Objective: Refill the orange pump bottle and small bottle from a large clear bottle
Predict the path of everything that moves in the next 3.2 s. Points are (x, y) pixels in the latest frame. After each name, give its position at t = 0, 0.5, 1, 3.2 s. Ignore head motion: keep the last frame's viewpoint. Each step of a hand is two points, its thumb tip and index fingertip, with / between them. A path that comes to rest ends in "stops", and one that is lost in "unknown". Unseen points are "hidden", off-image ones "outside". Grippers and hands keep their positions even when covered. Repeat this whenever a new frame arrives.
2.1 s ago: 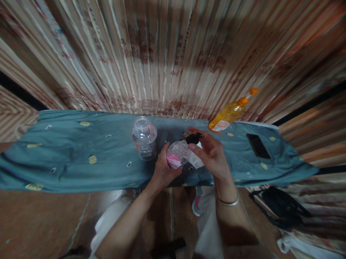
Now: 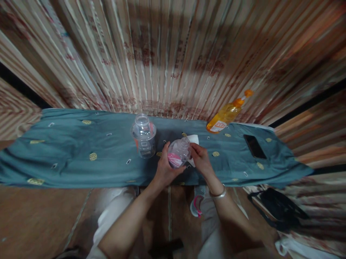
small clear bottle with pink label: (178, 153) (181, 153) (205, 142) (200, 140)
large clear bottle with silver and orange label: (144, 136) (144, 136) (144, 136) (167, 139)
left hand: (184, 166)/(169, 143) (186, 164)/(169, 142) (178, 169)/(166, 148) (164, 161)/(157, 146)
right hand: (186, 145)/(182, 148) (173, 163)/(180, 146) (197, 147)/(202, 146) (191, 146)/(198, 142)

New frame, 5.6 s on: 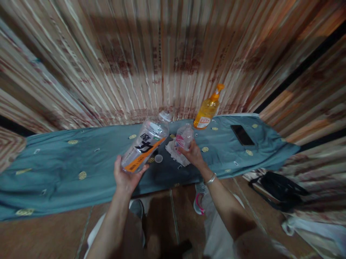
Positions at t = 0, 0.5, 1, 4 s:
large clear bottle with silver and orange label: (145, 144) (147, 143) (149, 143) (143, 136)

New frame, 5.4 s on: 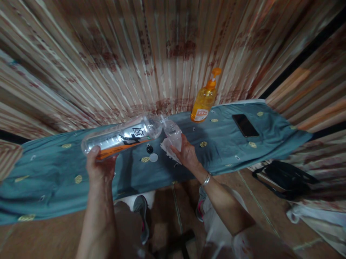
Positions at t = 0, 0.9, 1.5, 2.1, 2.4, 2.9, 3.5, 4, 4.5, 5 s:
left hand: (101, 144)/(99, 135) (100, 143)/(103, 142) (100, 143)/(100, 142) (100, 143)/(97, 135) (100, 143)/(96, 134) (101, 143)/(96, 133) (101, 143)/(98, 136) (101, 143)/(99, 134) stops

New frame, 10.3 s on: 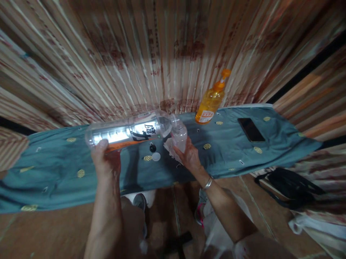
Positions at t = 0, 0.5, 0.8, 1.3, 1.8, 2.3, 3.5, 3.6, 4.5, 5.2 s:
large clear bottle with silver and orange label: (130, 131) (132, 132) (131, 132) (132, 132) (132, 132) (135, 134) (136, 138) (137, 138) (138, 137) (134, 137)
left hand: (110, 139)/(103, 130) (110, 139)/(97, 126) (110, 139)/(102, 125) (111, 139)/(99, 126) (111, 139)/(105, 129) (113, 142)/(102, 128) (115, 149)/(107, 136) (117, 149)/(109, 137) (117, 148)/(113, 137) (115, 147)/(106, 136)

